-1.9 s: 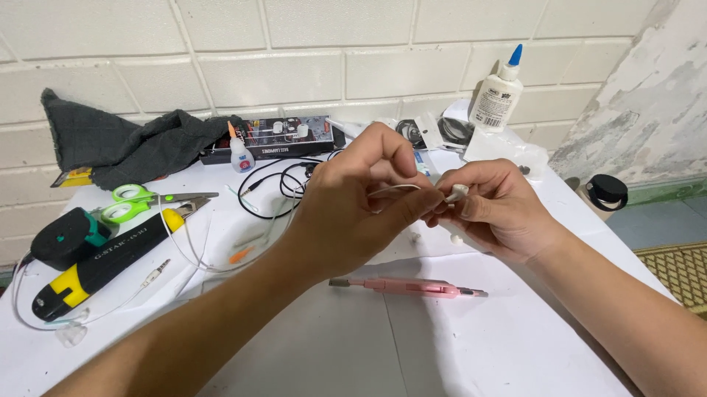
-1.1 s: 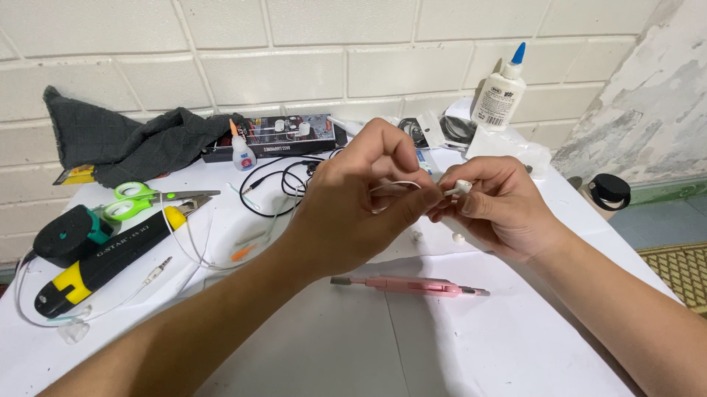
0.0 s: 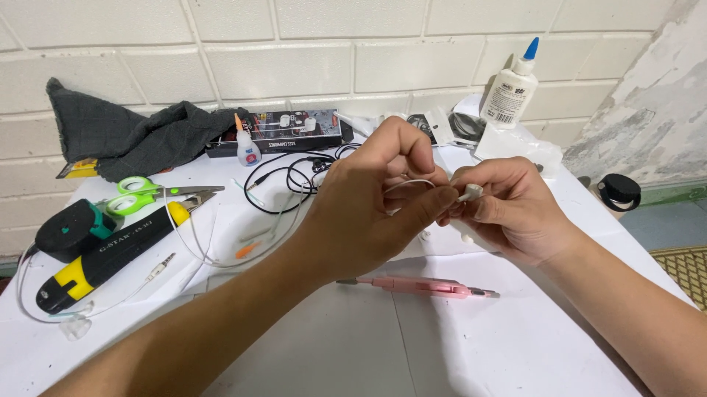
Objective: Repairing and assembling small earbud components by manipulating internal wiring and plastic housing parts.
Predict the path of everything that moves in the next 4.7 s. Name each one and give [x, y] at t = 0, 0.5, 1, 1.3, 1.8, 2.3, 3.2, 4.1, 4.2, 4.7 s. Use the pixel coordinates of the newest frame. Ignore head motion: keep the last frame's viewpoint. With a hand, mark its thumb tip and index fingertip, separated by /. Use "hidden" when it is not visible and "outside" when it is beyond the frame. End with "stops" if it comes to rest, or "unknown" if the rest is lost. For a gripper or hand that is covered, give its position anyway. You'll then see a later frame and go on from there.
white earbud housing: [471, 193] [472, 193] [472, 192] [472, 191] [466, 194] [468, 196] [426, 196] hidden hidden hidden
left hand: [453, 192]/[425, 179] [453, 190]/[425, 178] [453, 192]/[422, 176] [451, 192]/[414, 176] [447, 196]/[425, 182] [443, 197]/[433, 185] [402, 189]/[401, 182] [406, 198]/[405, 198] stops
right hand: [480, 210]/[448, 196] [481, 210]/[449, 195] [479, 211]/[455, 191] [468, 212]/[456, 188] [460, 216]/[453, 196] [463, 218]/[455, 195] [424, 216]/[423, 193] [424, 196]/[413, 204] [423, 198]/[412, 205] [427, 200]/[416, 197]

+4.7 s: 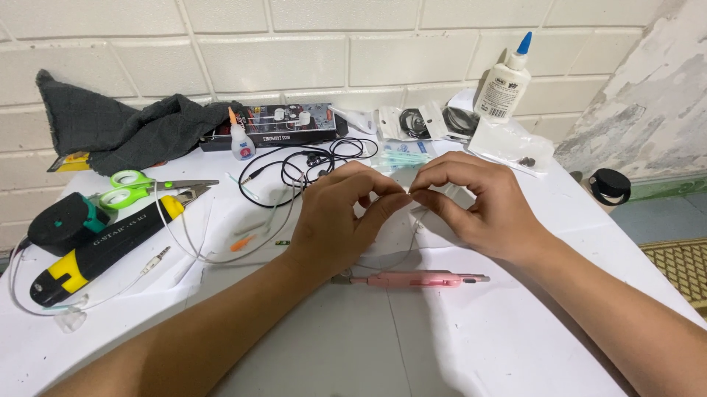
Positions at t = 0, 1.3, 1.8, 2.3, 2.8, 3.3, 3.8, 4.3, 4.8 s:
white earbud housing: hidden [421, 188] [419, 194] [445, 172] [452, 171] [457, 174] [453, 174] [449, 176] [448, 177]
left hand: [399, 192]/[402, 192] [393, 188]/[397, 190] [398, 190]/[402, 188] [416, 180]/[418, 179] [425, 172]/[429, 170] [416, 168]/[423, 170] [412, 173]/[420, 178] [416, 171]/[419, 181] [417, 174]/[423, 179]
right hand: [421, 194]/[411, 190] [426, 193]/[421, 182] [427, 201]/[423, 186] [450, 177]/[440, 160] [461, 170]/[442, 166] [476, 174]/[447, 168] [471, 172]/[446, 168] [468, 175]/[443, 170] [465, 177]/[444, 170]

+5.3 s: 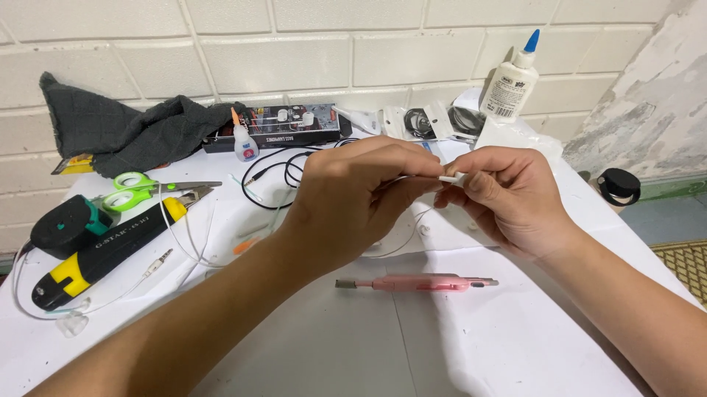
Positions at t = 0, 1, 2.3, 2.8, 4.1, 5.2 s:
white earbud housing: [455, 179] [450, 185] [441, 187] [447, 183] [458, 170] [456, 170]
left hand: [430, 175]/[436, 172] [432, 192]/[443, 174] [433, 205]/[427, 179] [425, 191]/[429, 176] [422, 186]/[426, 186] [422, 185]/[427, 175]
right hand: [472, 178]/[449, 173] [455, 194]/[442, 180] [442, 195]/[434, 171] [446, 199]/[444, 165] [458, 177]/[448, 160] [459, 179]/[451, 167]

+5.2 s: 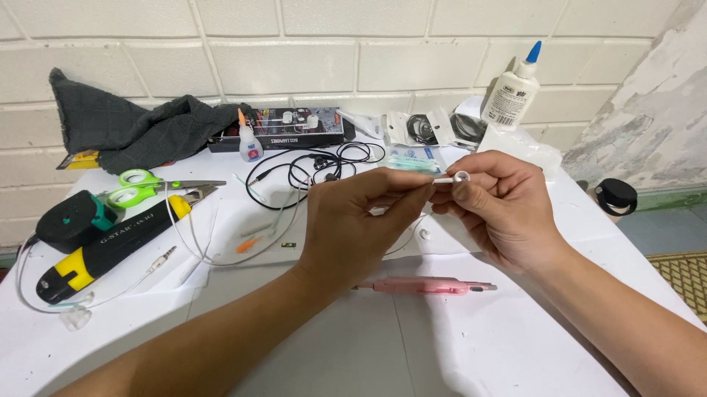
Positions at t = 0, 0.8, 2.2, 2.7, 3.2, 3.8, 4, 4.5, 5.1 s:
white earbud housing: [458, 178] [475, 177] [494, 192] [491, 191] [493, 195] [492, 201] [482, 202] [453, 193] [456, 195]
white earphone cable with jack plug: [295, 216] [294, 216] [306, 208] [305, 209] [305, 205] [302, 205] [304, 207] [296, 213] [296, 212]
left hand: [425, 191]/[430, 182] [433, 187]/[439, 185] [453, 195]/[452, 202] [449, 196]/[449, 195] [450, 195]/[452, 193] [458, 200]/[456, 193] [456, 200]/[460, 189] [438, 190]/[437, 184] [438, 187]/[445, 194]
right hand: [460, 186]/[453, 174] [481, 182]/[466, 174] [506, 196]/[479, 191] [496, 201]/[478, 190] [492, 215]/[477, 192] [478, 221]/[477, 201] [473, 224]/[464, 193] [462, 203]/[468, 198] [472, 198]/[470, 197]

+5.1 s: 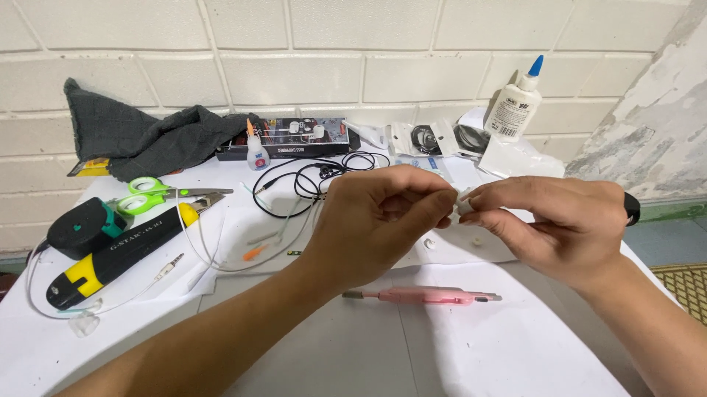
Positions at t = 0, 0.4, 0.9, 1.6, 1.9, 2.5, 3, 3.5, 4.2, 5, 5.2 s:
white earbud housing: [464, 205] [461, 203] [460, 194] [482, 190] [470, 204] [435, 200] [448, 184] [476, 175] [473, 182] stops
white earphone cable with jack plug: [307, 221] [307, 222] [307, 224] [362, 269] [369, 280] [367, 285] [330, 259] [322, 233] [322, 233] [314, 229] [313, 229]
left hand: [447, 197]/[453, 204] [445, 198]/[450, 207] [438, 190]/[437, 200] [408, 155]/[428, 146] [441, 190]/[456, 182] [394, 180]/[393, 205] [336, 142]/[348, 161] [301, 180]/[267, 170] [251, 238]/[234, 219] [237, 217]/[232, 233] [284, 220]/[257, 217]
right hand: [479, 208]/[477, 207] [474, 209]/[475, 210] [470, 203]/[491, 183] [472, 203]/[469, 179] [471, 219]/[461, 192] [439, 208]/[429, 197] [451, 193]/[440, 178] [480, 182]/[469, 171] [477, 191]/[468, 178] [472, 195]/[478, 189] [471, 191]/[477, 186]

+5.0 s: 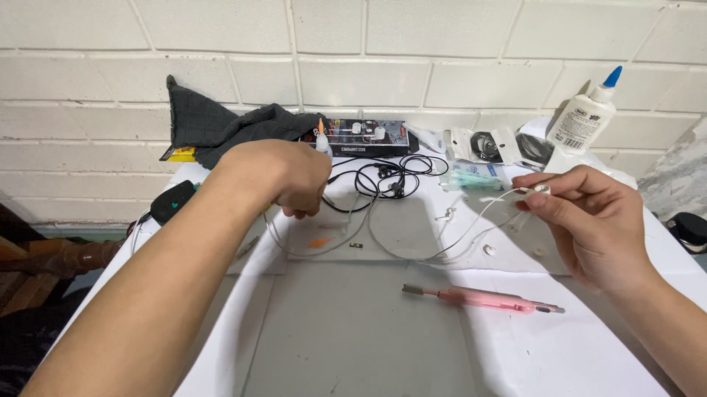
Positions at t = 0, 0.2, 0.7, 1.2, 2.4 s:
white earbud housing: [540, 191] [538, 189] [527, 208] [534, 211] hidden
white earphone cable with jack plug: [370, 223] [368, 223] [370, 219] [377, 217] [293, 245]
left hand: [303, 205]/[297, 220] [344, 212]/[320, 207] [342, 212]/[328, 203] [344, 215]/[349, 211] [457, 207]/[470, 235]
right hand: [535, 202]/[543, 196] [535, 198]/[542, 193] [527, 224]/[516, 198] [530, 229]/[517, 200] [530, 222]/[503, 202]

